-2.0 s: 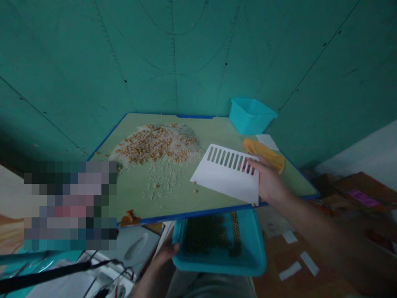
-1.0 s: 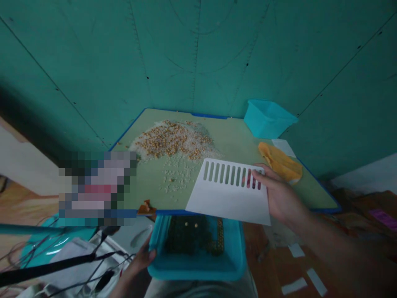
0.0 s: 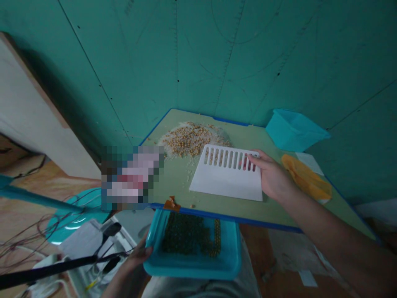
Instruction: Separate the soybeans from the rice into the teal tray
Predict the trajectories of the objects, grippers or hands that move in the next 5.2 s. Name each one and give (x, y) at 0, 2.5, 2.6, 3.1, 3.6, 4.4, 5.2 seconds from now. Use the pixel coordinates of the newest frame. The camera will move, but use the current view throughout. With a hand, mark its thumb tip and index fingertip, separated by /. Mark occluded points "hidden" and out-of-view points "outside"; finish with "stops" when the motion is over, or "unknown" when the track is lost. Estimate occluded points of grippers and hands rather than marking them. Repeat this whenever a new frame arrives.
white slotted plastic scraper: (228, 172) (223, 161) (223, 161) (225, 173) (251, 180) (254, 188) (240, 178)
teal tray with beans: (193, 243) (196, 245) (195, 245) (211, 252) (207, 246) (216, 251) (207, 249)
left hand: (151, 245)/(160, 224) (155, 245)/(166, 226) (154, 246)/(164, 225) (166, 247)/(174, 231) (158, 242)/(165, 230) (174, 245)/(183, 223) (165, 244)/(175, 224)
right hand: (247, 156)/(248, 155) (240, 147)/(242, 147) (240, 148)/(242, 148) (243, 157)/(244, 156) (270, 165)/(270, 165) (278, 170)/(278, 171) (259, 162)/(261, 163)

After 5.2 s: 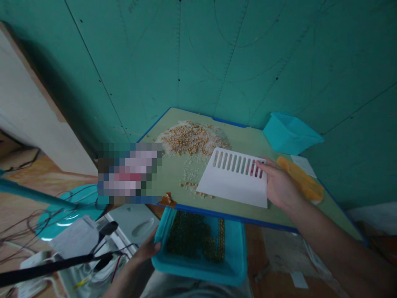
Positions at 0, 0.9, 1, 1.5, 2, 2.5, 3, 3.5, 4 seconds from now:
white slotted plastic scraper: (236, 177) (233, 185) (233, 185) (232, 186) (231, 187) (231, 188) (237, 189) (236, 181) (225, 189)
teal tray with beans: (200, 245) (201, 245) (201, 245) (201, 245) (201, 245) (201, 245) (199, 245) (196, 242) (193, 240)
left hand: (159, 239)/(170, 221) (160, 240)/(171, 221) (160, 240)/(171, 221) (160, 240)/(172, 221) (159, 241)/(171, 221) (159, 241)/(171, 222) (160, 240)/(170, 223) (158, 242)/(166, 221) (144, 239)/(156, 225)
right hand: (254, 162)/(256, 163) (253, 167)/(254, 170) (253, 168)/(254, 170) (252, 168)/(253, 171) (251, 169)/(252, 172) (251, 171)/(251, 173) (259, 171)/(259, 173) (259, 166)/(260, 166) (249, 171)/(250, 173)

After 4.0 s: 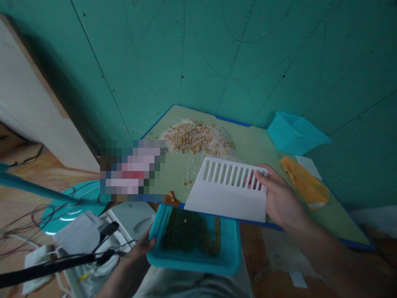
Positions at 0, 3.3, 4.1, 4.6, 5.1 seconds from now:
white slotted plastic scraper: (230, 189) (216, 182) (228, 200) (226, 188) (228, 189)
left hand: (146, 237)/(158, 223) (151, 239)/(162, 218) stops
right hand: (255, 170)/(256, 172) (237, 164)/(238, 165) (249, 192)/(247, 184) (243, 180)/(246, 173) (245, 180)/(247, 173)

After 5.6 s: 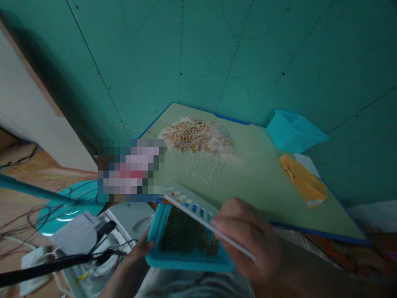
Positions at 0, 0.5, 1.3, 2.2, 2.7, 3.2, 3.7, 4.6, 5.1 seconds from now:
white slotted plastic scraper: (202, 214) (186, 185) (226, 172) (248, 157) (251, 143) (250, 129) (232, 135) (221, 132) (204, 118)
left hand: (153, 238)/(164, 218) (153, 234)/(165, 218) (156, 235)/(168, 223) (142, 237)/(149, 221) (144, 239)/(153, 226) (151, 235)/(163, 220) (152, 239)/(162, 219) (155, 241)/(162, 231) (143, 239)/(147, 231)
right hand: (226, 238)/(212, 225) (194, 218)/(183, 206) (245, 191)/(233, 185) (272, 154)/(267, 152) (262, 145)/(263, 133) (260, 131)/(263, 115) (253, 130)/(253, 124) (242, 127)/(243, 119) (224, 110)/(226, 102)

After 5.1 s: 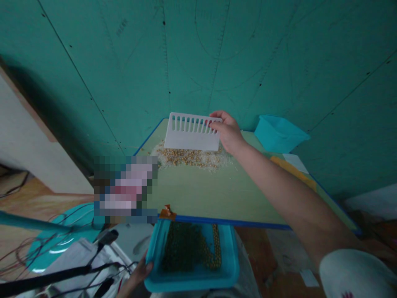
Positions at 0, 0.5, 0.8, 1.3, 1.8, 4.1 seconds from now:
white slotted plastic scraper: (193, 132) (195, 138) (196, 139) (200, 146) (214, 145) (197, 162)
left hand: (144, 260)/(148, 251) (145, 258)/(152, 243) (151, 257)/(153, 238) (144, 260)/(153, 248) (146, 258)/(153, 250) (147, 258)/(156, 238)
right hand: (210, 124)/(211, 117) (210, 131)/(210, 125) (212, 132)/(211, 126) (216, 139)/(214, 134) (231, 139)/(231, 133) (215, 154)/(213, 147)

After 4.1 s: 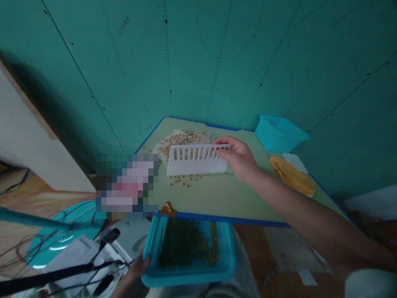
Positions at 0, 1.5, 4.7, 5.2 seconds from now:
white slotted plastic scraper: (198, 160) (197, 181) (251, 184) (230, 181)
teal tray with beans: (189, 250) hidden hidden (187, 242)
right hand: (215, 152)/(214, 145) (218, 169)/(216, 162) (266, 174)/(266, 168) (244, 169)/(244, 163)

